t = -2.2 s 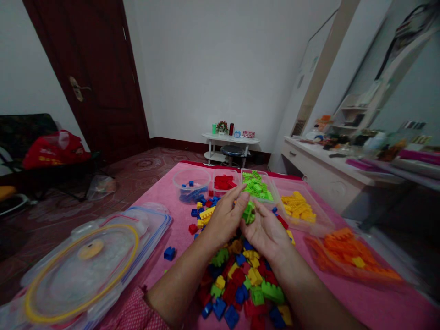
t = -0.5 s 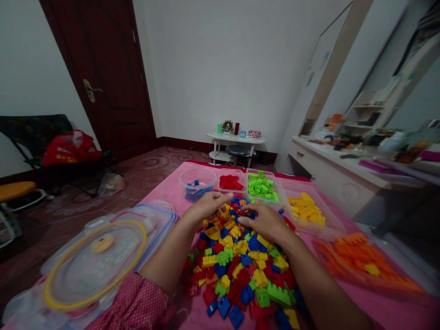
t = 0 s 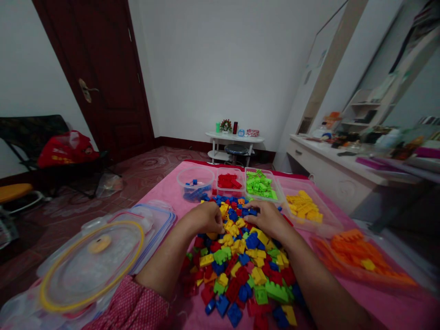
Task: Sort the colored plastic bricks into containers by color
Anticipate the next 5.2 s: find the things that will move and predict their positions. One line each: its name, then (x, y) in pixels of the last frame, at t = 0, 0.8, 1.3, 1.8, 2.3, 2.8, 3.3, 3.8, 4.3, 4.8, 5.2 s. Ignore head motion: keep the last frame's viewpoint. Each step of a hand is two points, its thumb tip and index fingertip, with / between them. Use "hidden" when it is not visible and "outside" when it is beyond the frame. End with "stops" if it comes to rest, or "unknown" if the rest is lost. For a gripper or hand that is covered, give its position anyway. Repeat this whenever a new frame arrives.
handful of blue bricks: hidden hidden hidden hidden hidden hidden hidden hidden hidden (236, 205) (241, 214)
left hand: (222, 233)/(221, 232) (243, 202)/(244, 207) (235, 192)/(249, 209) unknown
right hand: (246, 218)/(243, 209) (249, 196)/(249, 187) (239, 203)/(237, 190) (259, 186)/(254, 181) (258, 191)/(255, 185) (254, 253)/(245, 238) (258, 205)/(258, 207) (258, 220)/(255, 215) (258, 222)/(252, 217) (258, 209)/(255, 203) (250, 199)/(249, 193)

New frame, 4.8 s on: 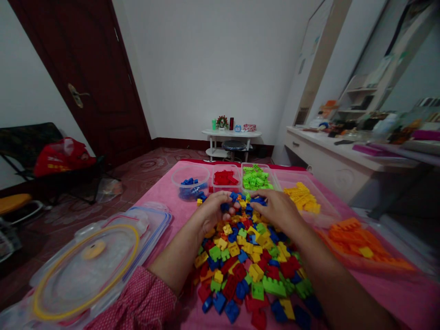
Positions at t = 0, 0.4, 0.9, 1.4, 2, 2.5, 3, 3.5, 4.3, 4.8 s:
handful of blue bricks: (230, 202) (235, 210) (231, 207) (192, 168) hidden hidden hidden hidden hidden hidden
left hand: (234, 199)/(235, 198) (233, 189)/(244, 199) (236, 191)/(241, 192) (201, 166)/(199, 163) (223, 199)/(227, 196) (227, 204)/(233, 196) (228, 194)/(230, 193) (230, 187)/(233, 190) unknown
right hand: (253, 204)/(250, 198) (243, 194)/(242, 189) (248, 187)/(245, 185) (260, 182)/(257, 183) (252, 214)/(243, 205) (253, 215)/(243, 206) (249, 201)/(243, 195) (248, 191)/(243, 188) (245, 211)/(232, 202) (244, 216)/(237, 210)

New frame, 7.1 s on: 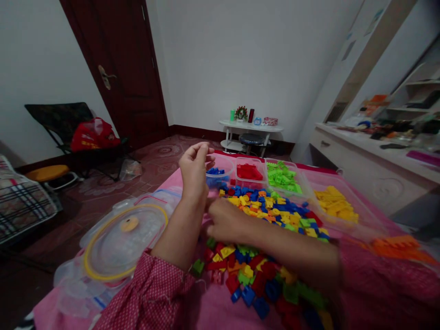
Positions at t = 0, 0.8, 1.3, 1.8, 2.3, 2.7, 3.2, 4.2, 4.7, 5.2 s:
handful of yellow bricks: hidden hidden hidden (282, 203) (333, 199) hidden hidden hidden hidden hidden
handful of yellow bricks: hidden hidden hidden hidden hidden hidden (290, 219) (323, 187) hidden hidden
left hand: (209, 144)/(209, 146) (234, 187)/(233, 190) (241, 201)/(242, 197) (283, 197)/(278, 194) (261, 202)/(261, 197) (234, 212)/(234, 203) (250, 203)/(255, 194) (282, 200)/(281, 188) (259, 204)/(262, 198) (237, 207)/(249, 198)
right hand: (205, 224)/(202, 215) (254, 233)/(252, 231) (278, 220)/(273, 216) (281, 210)/(275, 189) (326, 202)/(327, 192) (316, 241)/(302, 226) (297, 225)/(290, 217) (323, 189)/(324, 181) (317, 208)/(308, 202) (317, 228)/(308, 219)

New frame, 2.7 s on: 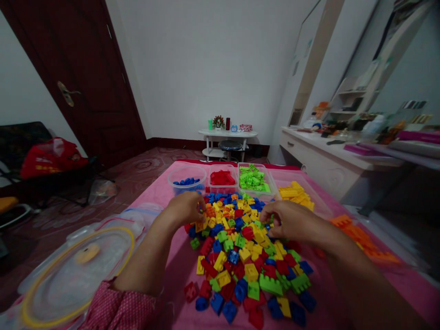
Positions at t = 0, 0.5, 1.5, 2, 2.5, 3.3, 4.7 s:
handful of yellow bricks: hidden (251, 217) (274, 184) hidden hidden hidden hidden
handful of yellow bricks: hidden hidden hidden hidden hidden (262, 218) (245, 223)
left hand: (204, 219)/(205, 211) (215, 208)/(220, 198) (240, 201)/(240, 190) (227, 207)/(230, 201) (209, 214)/(221, 203) (222, 225)/(228, 217) (243, 201)/(239, 198)
right hand: (274, 233)/(263, 222) (256, 222)/(251, 215) (272, 186)/(276, 179) (276, 203)/(270, 199) (278, 221)/(272, 214) (265, 216)/(255, 201) (241, 205)/(240, 210)

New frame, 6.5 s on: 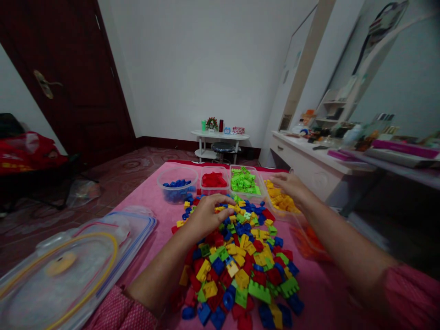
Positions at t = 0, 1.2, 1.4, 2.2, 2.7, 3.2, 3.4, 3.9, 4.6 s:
handful of blue bricks: hidden hidden hidden hidden hidden (210, 207) (210, 213) (223, 209) (224, 211)
left hand: (232, 211)/(235, 205) (269, 302)/(276, 272) (247, 273)/(255, 268) (210, 214)/(217, 210) (211, 214)/(215, 208) (212, 193)/(219, 199) (222, 193)/(225, 204) (238, 210)/(235, 210) (242, 214)/(241, 210)
right hand: (268, 176)/(267, 179) (275, 225)/(264, 218) (268, 224)/(263, 221) (239, 234)/(229, 222) (240, 230)/(236, 218) (244, 237)/(236, 226) (248, 233)/(240, 223) (241, 220)/(238, 218) (240, 216)/(230, 214)

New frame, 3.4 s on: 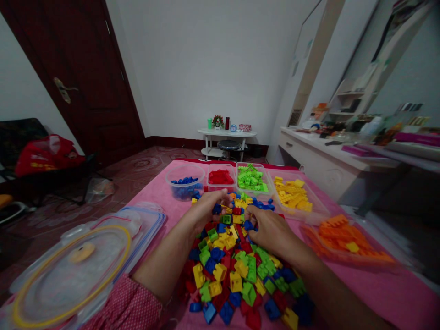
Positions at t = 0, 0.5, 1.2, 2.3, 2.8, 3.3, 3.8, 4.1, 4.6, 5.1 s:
handful of blue bricks: (217, 209) (230, 205) (231, 208) hidden hidden hidden hidden hidden hidden hidden
left hand: (229, 190)/(233, 201) (246, 207)/(243, 207) (250, 211)/(248, 207) (196, 192)/(194, 194) (215, 176)/(209, 163) unknown
right hand: (256, 231)/(248, 220) (249, 217)/(246, 215) (248, 213)/(238, 211) (249, 210)/(243, 211) (247, 211)/(240, 211) (244, 216)/(236, 217) (241, 220)/(233, 222) (240, 222)/(229, 221) (243, 219)/(233, 219) (251, 209)/(244, 208)

